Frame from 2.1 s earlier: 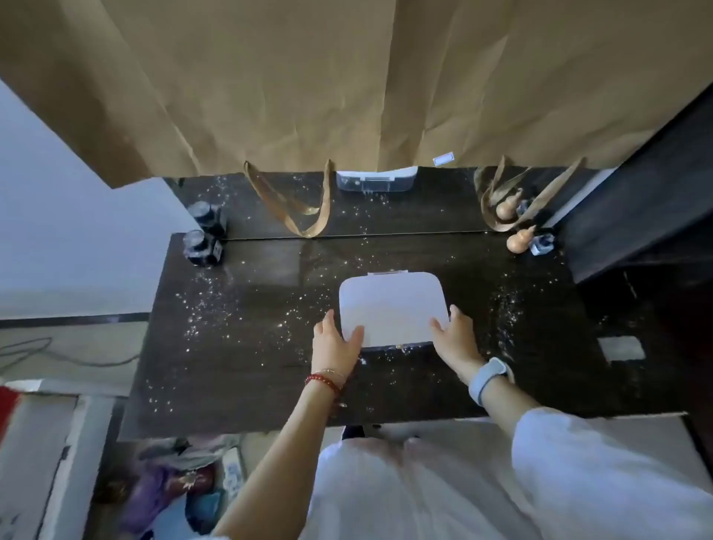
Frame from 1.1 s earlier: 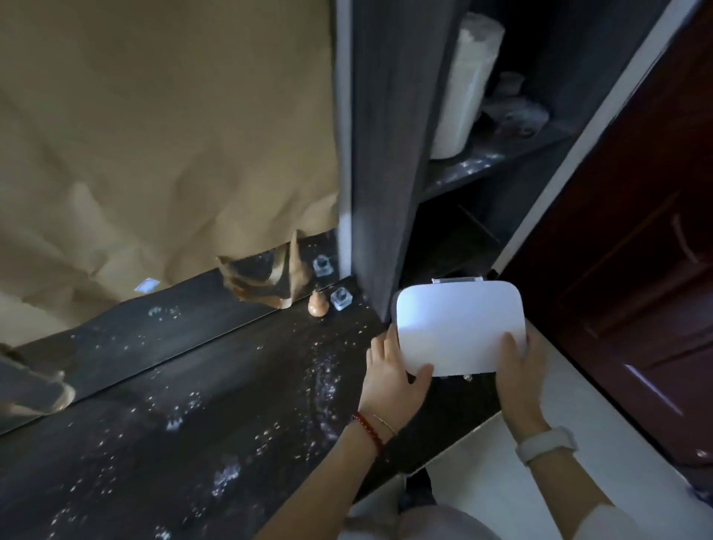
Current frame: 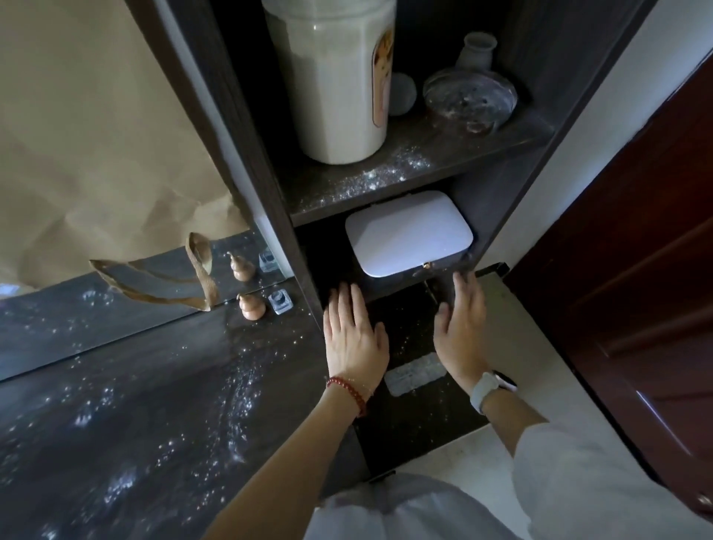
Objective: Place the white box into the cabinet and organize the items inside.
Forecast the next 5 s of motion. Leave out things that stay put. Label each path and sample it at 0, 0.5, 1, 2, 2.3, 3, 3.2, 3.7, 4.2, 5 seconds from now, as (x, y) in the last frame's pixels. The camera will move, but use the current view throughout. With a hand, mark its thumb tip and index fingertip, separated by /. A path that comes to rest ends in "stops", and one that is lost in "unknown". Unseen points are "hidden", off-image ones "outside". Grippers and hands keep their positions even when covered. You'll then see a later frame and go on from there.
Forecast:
small clear plastic case: (414, 374) (411, 374) (393, 363) (338, 288) (334, 272) (337, 283) stops
small orange gourd: (252, 306) (252, 306) (252, 306) (252, 306) (252, 306) (252, 306) (252, 306) (254, 302) (362, 328) (400, 221)
small clear glass bottle: (280, 301) (280, 301) (280, 301) (280, 301) (280, 301) (280, 301) (283, 314) (291, 351) (418, 306) (433, 217)
left hand: (378, 320)/(351, 282) (353, 412)/(327, 382) (352, 413)/(327, 384) (357, 419)/(327, 384) (358, 421)/(328, 383) (247, 379)/(237, 358) (231, 356)/(217, 335) (258, 309)/(251, 298) (375, 333)/(364, 323) (416, 235)/(381, 206)
right hand: (440, 303)/(453, 273) (417, 392)/(406, 354) (394, 384)/(404, 351) (349, 345)/(341, 313) (354, 320)/(337, 296) (293, 359)/(273, 339) (275, 320)/(260, 286) (284, 359)/(284, 333) (398, 316)/(418, 284) (433, 246)/(452, 214)

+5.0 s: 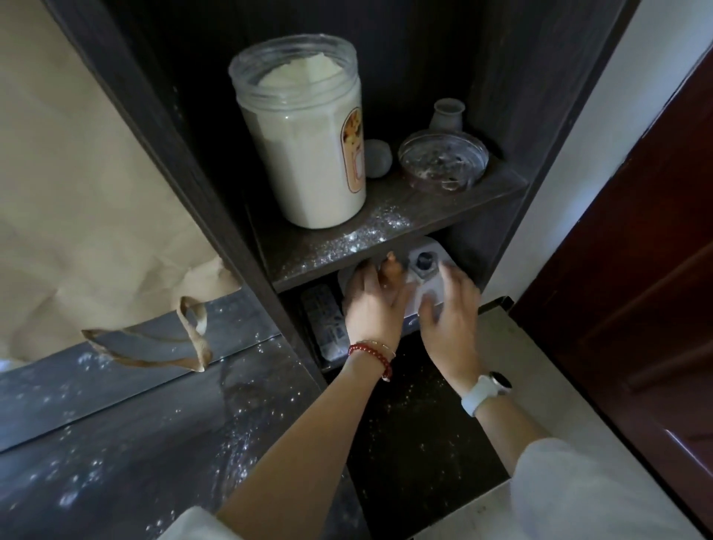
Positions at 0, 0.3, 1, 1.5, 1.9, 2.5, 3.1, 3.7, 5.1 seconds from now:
black ink bottle: hidden hidden outside outside outside outside outside outside (372, 288)
left hand: (407, 284)/(371, 257) (342, 439)/(328, 413) outside outside outside outside outside (325, 510)/(304, 450) (307, 338)/(267, 299)
right hand: (425, 294)/(442, 261) (387, 434)/(381, 409) outside outside outside outside outside outside/(464, 509) (368, 360)/(361, 313)

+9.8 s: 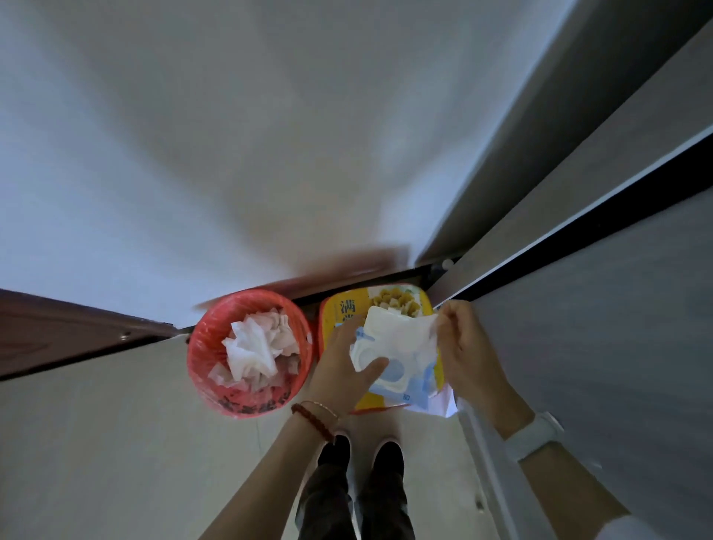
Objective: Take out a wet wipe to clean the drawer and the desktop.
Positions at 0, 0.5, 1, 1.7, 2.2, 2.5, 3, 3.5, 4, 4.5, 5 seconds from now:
white wet wipe: (396, 337) outside hidden hidden hidden hidden hidden hidden outside outside outside
left hand: (383, 356)/(364, 309) outside/(96, 520) unknown

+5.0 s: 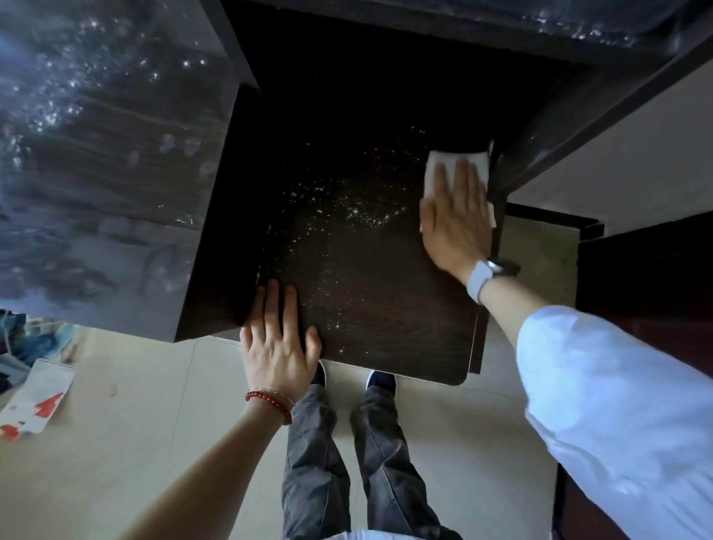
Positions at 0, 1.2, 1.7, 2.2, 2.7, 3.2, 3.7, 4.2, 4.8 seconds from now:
white wet wipe: (457, 180) (462, 160) (458, 169) (367, 242) (357, 165) (330, 118) (318, 170) (295, 213) (329, 239)
left hand: (308, 323)/(283, 290) (314, 297)/(294, 274) (314, 298)/(293, 274) (311, 299)/(292, 270) (310, 298)/(290, 269) (307, 297)/(289, 266) (294, 343)/(278, 308) (258, 371)/(254, 339) (267, 378)/(256, 342)
right hand: (424, 200)/(440, 164) (427, 167)/(471, 146) (424, 171)/(472, 154) (361, 271)/(344, 235) (353, 192)/(341, 149) (312, 149)/(312, 106) (301, 207)/(294, 161) (302, 254)/(273, 217) (325, 278)/(303, 242)

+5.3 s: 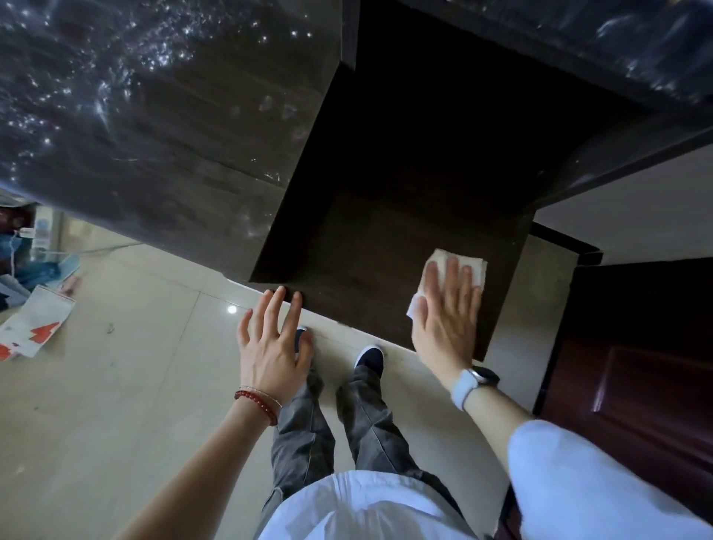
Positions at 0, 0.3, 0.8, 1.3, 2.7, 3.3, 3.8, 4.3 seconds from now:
white wet wipe: (449, 278) (325, 278) (502, 265) (489, 279) (299, 298) (154, 296) (186, 177) (149, 93)
left hand: (307, 334)/(297, 302) (277, 327)/(272, 303) (384, 313)/(377, 277) (388, 313)/(374, 277) (209, 321)/(212, 281) (73, 304)/(87, 269) (3, 204)/(21, 160) (42, 81)/(28, 17)
right hand: (422, 296)/(433, 263) (313, 317)/(304, 280) (478, 277)/(497, 245) (480, 290)/(500, 260) (278, 332)/(285, 295) (168, 300)/(140, 282) (207, 224)/(220, 166) (135, 139)/(167, 88)

